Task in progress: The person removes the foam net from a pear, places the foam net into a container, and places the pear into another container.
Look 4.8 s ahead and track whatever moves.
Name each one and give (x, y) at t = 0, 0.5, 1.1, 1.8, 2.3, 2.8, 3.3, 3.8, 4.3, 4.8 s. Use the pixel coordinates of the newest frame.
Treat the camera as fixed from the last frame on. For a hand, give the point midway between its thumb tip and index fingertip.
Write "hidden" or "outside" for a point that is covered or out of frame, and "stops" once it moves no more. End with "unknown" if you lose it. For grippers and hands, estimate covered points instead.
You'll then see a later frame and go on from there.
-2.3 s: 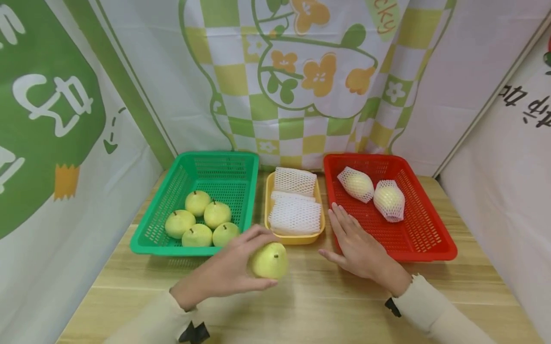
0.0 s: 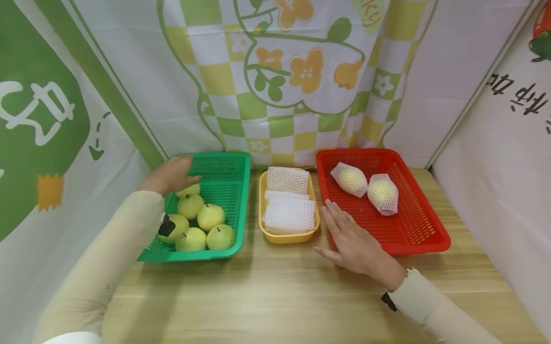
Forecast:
yellow-green pear: (383, 193) (383, 193) (383, 193) (381, 196) (381, 193) (377, 190) (375, 179) (336, 183) (296, 258) (294, 278)
white foam net: (383, 194) (383, 194) (383, 194) (382, 199) (381, 196) (375, 191) (374, 179) (334, 182) (295, 258) (292, 278)
left hand: (192, 169) (235, 201) (249, 234) stops

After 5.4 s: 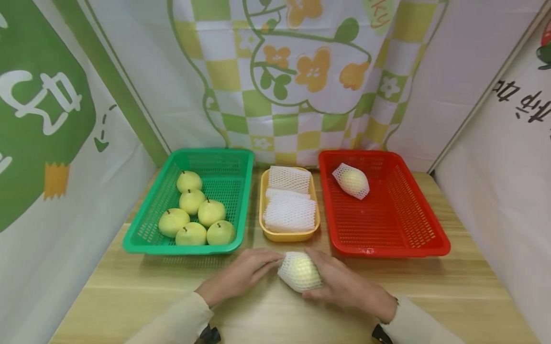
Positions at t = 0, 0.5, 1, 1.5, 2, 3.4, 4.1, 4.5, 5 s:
yellow-green pear: (301, 271) (300, 272) (294, 274) (286, 275) (268, 273) stops
white foam net: (300, 271) (300, 271) (299, 274) (297, 273) (321, 268) (281, 192) (288, 191) stops
left hand: (274, 259) (283, 267) (283, 270) (280, 269) (266, 269) stops
right hand: (296, 266) (293, 265) (291, 269) (289, 271) (315, 262) (285, 199) (293, 182) (313, 220) (313, 232)

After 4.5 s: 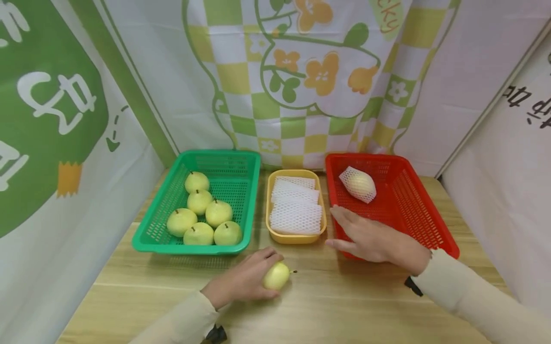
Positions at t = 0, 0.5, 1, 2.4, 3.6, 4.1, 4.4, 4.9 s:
yellow-green pear: (275, 276) (274, 277) (245, 220) (237, 198) stops
left hand: (274, 273) (274, 274) (247, 220) (238, 196) (253, 216) (254, 229) (253, 228) unknown
right hand: (320, 223) (320, 235) stops

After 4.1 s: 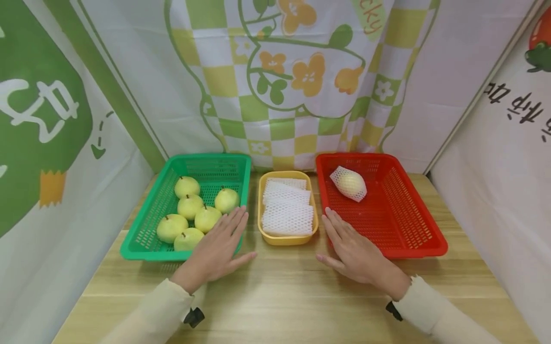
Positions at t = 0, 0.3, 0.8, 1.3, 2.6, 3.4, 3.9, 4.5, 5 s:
yellow-green pear: (350, 183) (350, 183) (350, 183) (350, 183) (345, 179) (290, 263) (291, 276) (298, 276) (300, 275)
white foam net: (349, 183) (349, 183) (346, 182) (346, 183) (340, 178) (284, 263) (286, 276) (295, 275) (298, 274)
right hand: (311, 235) (318, 225) (333, 179) (335, 179) (333, 181) (281, 259) (282, 273) (291, 271) (288, 269)

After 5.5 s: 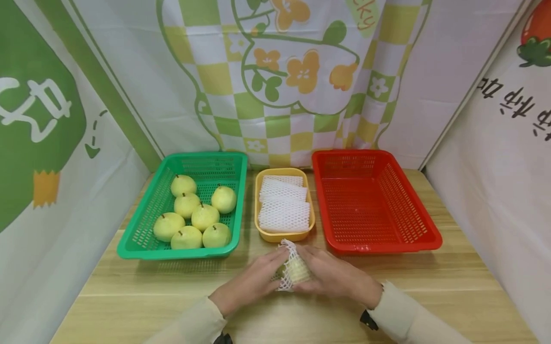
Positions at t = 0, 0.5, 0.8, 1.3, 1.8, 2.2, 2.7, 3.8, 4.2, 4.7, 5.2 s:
yellow-green pear: (296, 269) (295, 270) (293, 268) (283, 270) (269, 270) (262, 272) stops
white foam net: (294, 268) (292, 269) (292, 268) (287, 270) (280, 269) (297, 265) (294, 190) (278, 197) (279, 197) (283, 193) (283, 193)
left hand: (281, 263) (277, 268) (280, 265) (274, 265) (265, 266) stops
right hand: (284, 262) (284, 264) (283, 264) (276, 265) (274, 270) (295, 263) (293, 194) (274, 204) (274, 202) (294, 197) (303, 225)

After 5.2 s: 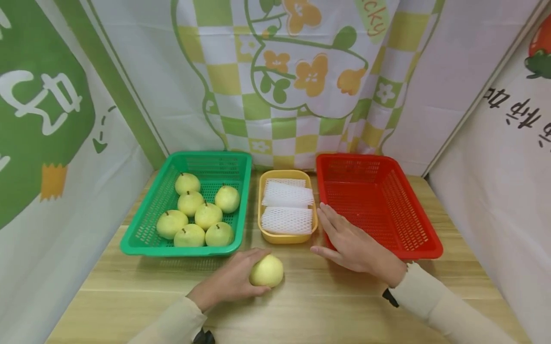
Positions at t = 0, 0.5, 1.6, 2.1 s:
yellow-green pear: (267, 271) (268, 276) (210, 182) (211, 187)
left hand: (263, 267) (262, 271) (209, 182) (211, 185)

